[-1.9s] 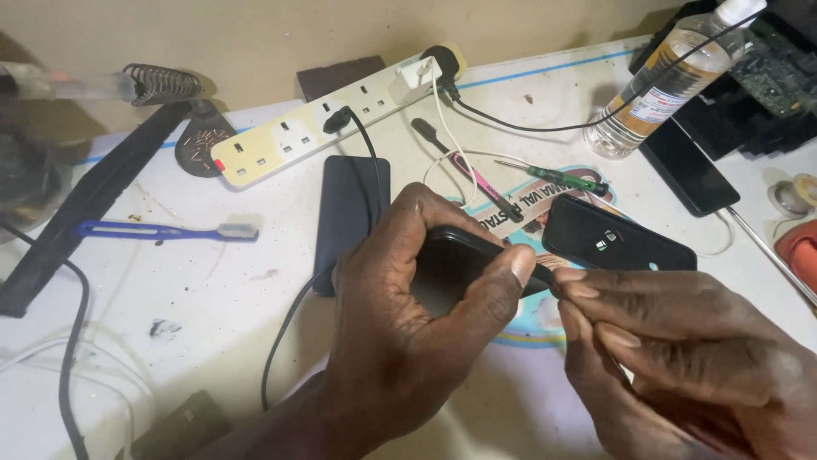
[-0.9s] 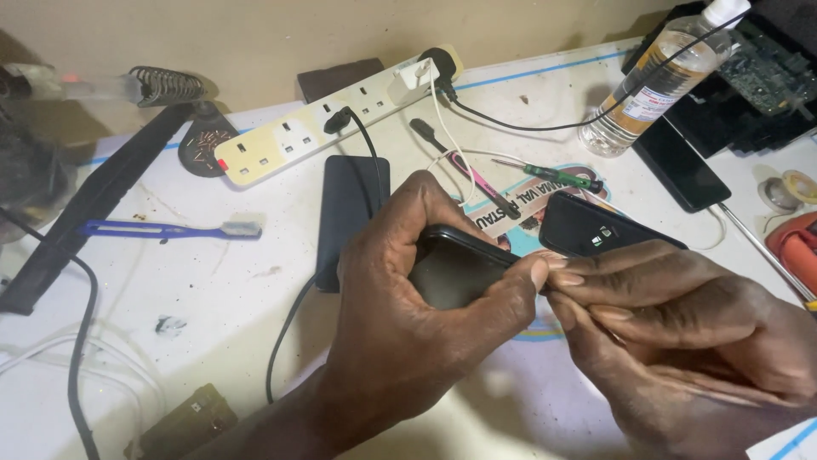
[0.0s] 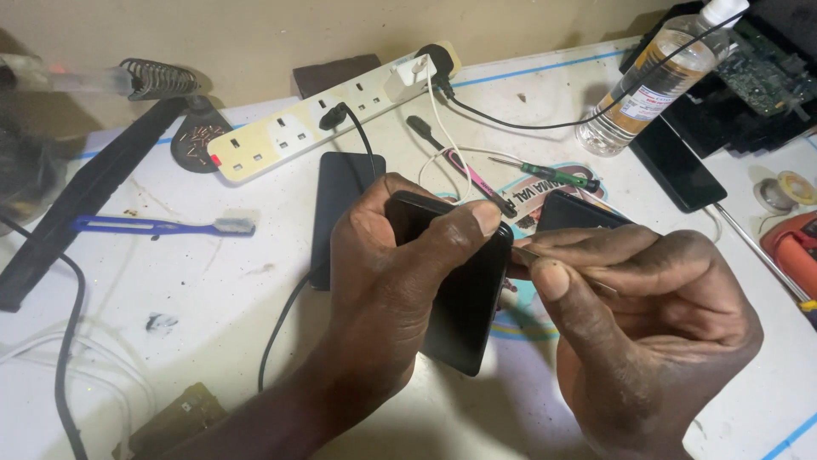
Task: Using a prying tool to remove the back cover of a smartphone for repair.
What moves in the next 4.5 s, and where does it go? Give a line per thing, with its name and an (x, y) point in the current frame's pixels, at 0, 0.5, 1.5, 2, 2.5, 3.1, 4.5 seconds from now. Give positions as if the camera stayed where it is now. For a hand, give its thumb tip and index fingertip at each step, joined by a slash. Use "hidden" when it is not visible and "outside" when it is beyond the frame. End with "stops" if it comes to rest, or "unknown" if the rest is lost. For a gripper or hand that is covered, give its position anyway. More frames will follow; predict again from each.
black smartphone: (460, 284) (464, 288) (481, 300) (473, 287) (486, 281) (486, 281) (477, 275)
thin metal prying tool: (568, 271) (572, 269) (555, 268) (569, 264) (585, 259) (564, 267) (508, 252)
left hand: (485, 209)/(450, 224) (482, 208)/(453, 225) (517, 235)/(472, 238) (502, 214)/(447, 242) (513, 206)/(476, 212) (476, 217)/(433, 238) (476, 221)/(433, 241)
right hand: (544, 270)/(600, 286) (542, 267)/(604, 290) (574, 283)/(660, 276) (509, 287)/(558, 319) (543, 249)/(617, 275) (523, 262)/(593, 277) (505, 262)/(552, 287)

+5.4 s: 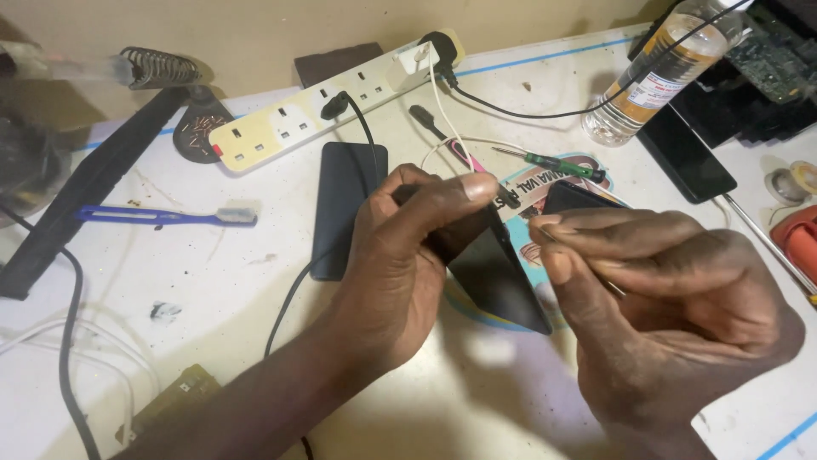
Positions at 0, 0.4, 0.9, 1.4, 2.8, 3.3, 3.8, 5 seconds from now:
black smartphone: (483, 258) (466, 245) (454, 239) (439, 223) (462, 247) (458, 251) (424, 213) (403, 213)
thin metal prying tool: (594, 275) (542, 277) (528, 283) hidden (562, 276) (554, 279) (492, 284) (455, 274)
left hand: (480, 188)/(434, 204) (440, 164)/(421, 181) (431, 160)/(445, 174) (411, 142)/(396, 163) (491, 180)/(456, 165) (490, 186)/(445, 171) (480, 185)/(426, 170) (458, 187)/(407, 187)
right hand: (543, 252)/(606, 276) (503, 265)/(553, 278) (491, 265)/(530, 280) (461, 289)/(490, 301) (525, 273)/(586, 279) (509, 269)/(566, 282) (475, 285)/(493, 295) (438, 282)/(459, 293)

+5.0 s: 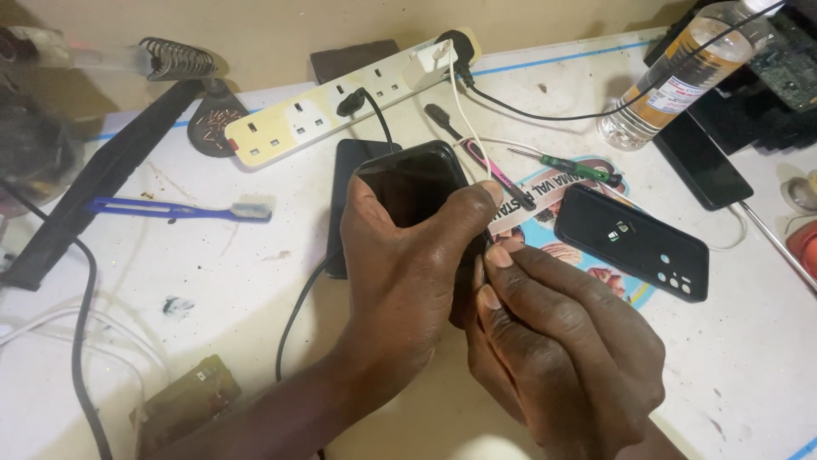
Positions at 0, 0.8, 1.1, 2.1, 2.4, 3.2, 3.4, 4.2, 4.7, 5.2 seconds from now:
black smartphone: (428, 211) (448, 234) (445, 230) (434, 219) (447, 214) (427, 198) (427, 198) (438, 219) (439, 185) (418, 159)
thin metal prying tool: (483, 275) (535, 277) (526, 270) hidden hidden hidden hidden hidden (581, 282) (578, 278)
left hand: (487, 185)/(432, 184) (475, 165)/(438, 169) (476, 164)/(440, 141) (478, 176)/(423, 168) (503, 212)/(434, 182) (465, 202)/(374, 191) (466, 200)/(378, 192) (493, 221)/(404, 187) (460, 166)/(420, 122) (506, 197)/(414, 126)
right hand: (463, 282)/(486, 295) (506, 276)/(556, 288) (506, 274)/(556, 286) (487, 250)/(517, 274) (515, 243)/(551, 254) (505, 259)/(539, 264) (504, 255)/(538, 273) (508, 250)/(538, 264) (541, 269)/(602, 289) (534, 267)/(590, 290)

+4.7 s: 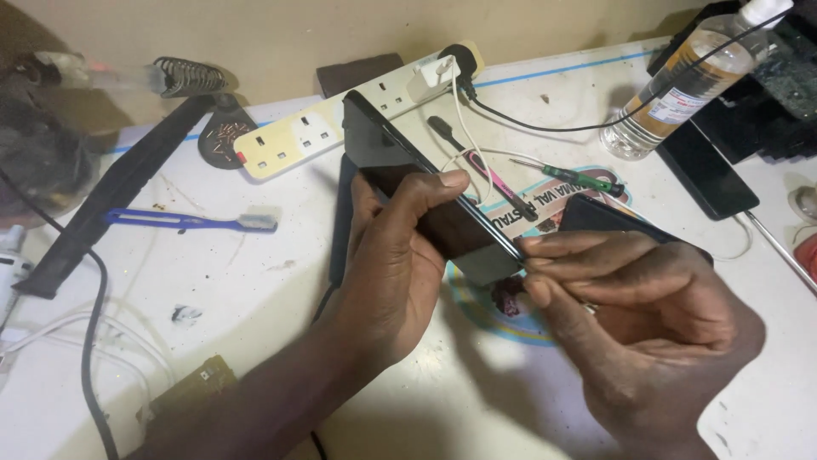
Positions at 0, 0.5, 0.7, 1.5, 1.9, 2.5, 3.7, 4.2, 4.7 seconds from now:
black smartphone: (434, 198) (410, 175) (405, 170) (425, 187) (474, 210) (578, 221) (512, 245) (500, 248) (524, 256)
thin metal prying tool: (572, 294) (569, 290) (566, 291) (591, 310) hidden hidden (627, 333) (615, 306) (641, 313)
left hand: (453, 181)/(415, 136) (495, 212)/(408, 143) (499, 207)/(398, 122) (481, 190)/(440, 167) (484, 170)/(494, 201) (548, 280)/(557, 274) (550, 258)/(545, 255) (562, 269)/(567, 262) (562, 265)/(531, 226)
right hand: (532, 281)/(592, 301) (526, 279)/(581, 302) (523, 281)/(573, 295) (537, 282)/(592, 299) (508, 298)/(548, 314) (598, 267)/(645, 281) (582, 313)/(621, 327) (579, 305)/(641, 317) (598, 287)/(639, 314)

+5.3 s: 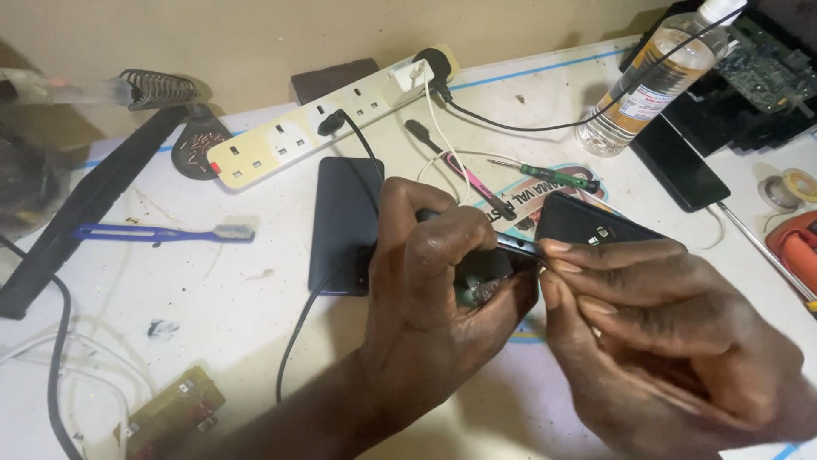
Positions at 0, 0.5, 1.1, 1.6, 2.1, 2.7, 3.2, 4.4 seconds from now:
black smartphone: (485, 266) (484, 250) (458, 239) (437, 236) (440, 227) (426, 222) (427, 219) (418, 211)
thin metal prying tool: (581, 313) (598, 261) hidden hidden (561, 264) hidden hidden (548, 250)
left hand: (515, 253)/(483, 237) (525, 260)/(513, 207) (461, 199)/(441, 195) (477, 227)/(421, 211) (430, 183)/(398, 174) (414, 171)/(382, 170) (427, 179)/(377, 181) (395, 160)/(362, 168)
right hand: (544, 281)/(584, 299) (553, 267)/(623, 267) (494, 262)/(536, 273) (479, 255)/(513, 272) (525, 269)/(572, 270) (493, 261)/(530, 269) (487, 245)/(512, 272) (514, 252)/(549, 260)

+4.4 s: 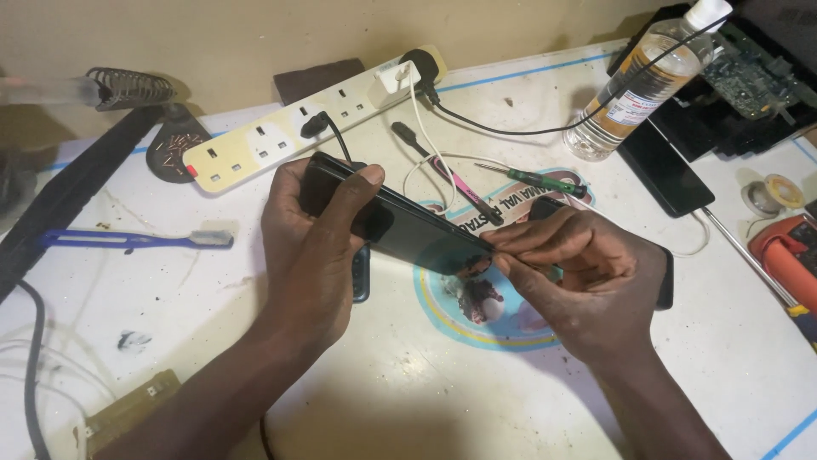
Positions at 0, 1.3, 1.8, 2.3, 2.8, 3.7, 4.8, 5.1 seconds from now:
black smartphone: (398, 221) (393, 233) (362, 288) (343, 278) (363, 272) (393, 311) (463, 380) (489, 376)
black phone back cover: hidden (413, 214) (384, 258) (394, 262) (459, 211) (527, 212) (617, 242) (654, 229)
thin metal prying tool: (530, 263) (539, 266) (486, 262) hidden hidden hidden hidden hidden
left hand: (373, 170)/(340, 177) (378, 200)/(341, 152) (320, 213)/(348, 148) (324, 190)/(359, 137) (323, 198)/(372, 125) (363, 219)/(415, 205) (441, 294)/(455, 268) (439, 297)/(464, 260)
right hand: (496, 264)/(531, 273) (499, 270)/(534, 269) (488, 267)/(498, 240) (387, 350)/(408, 244) (473, 278)/(451, 259) (565, 242)/(557, 186) (674, 224)/(659, 212) (706, 230)/(691, 214)

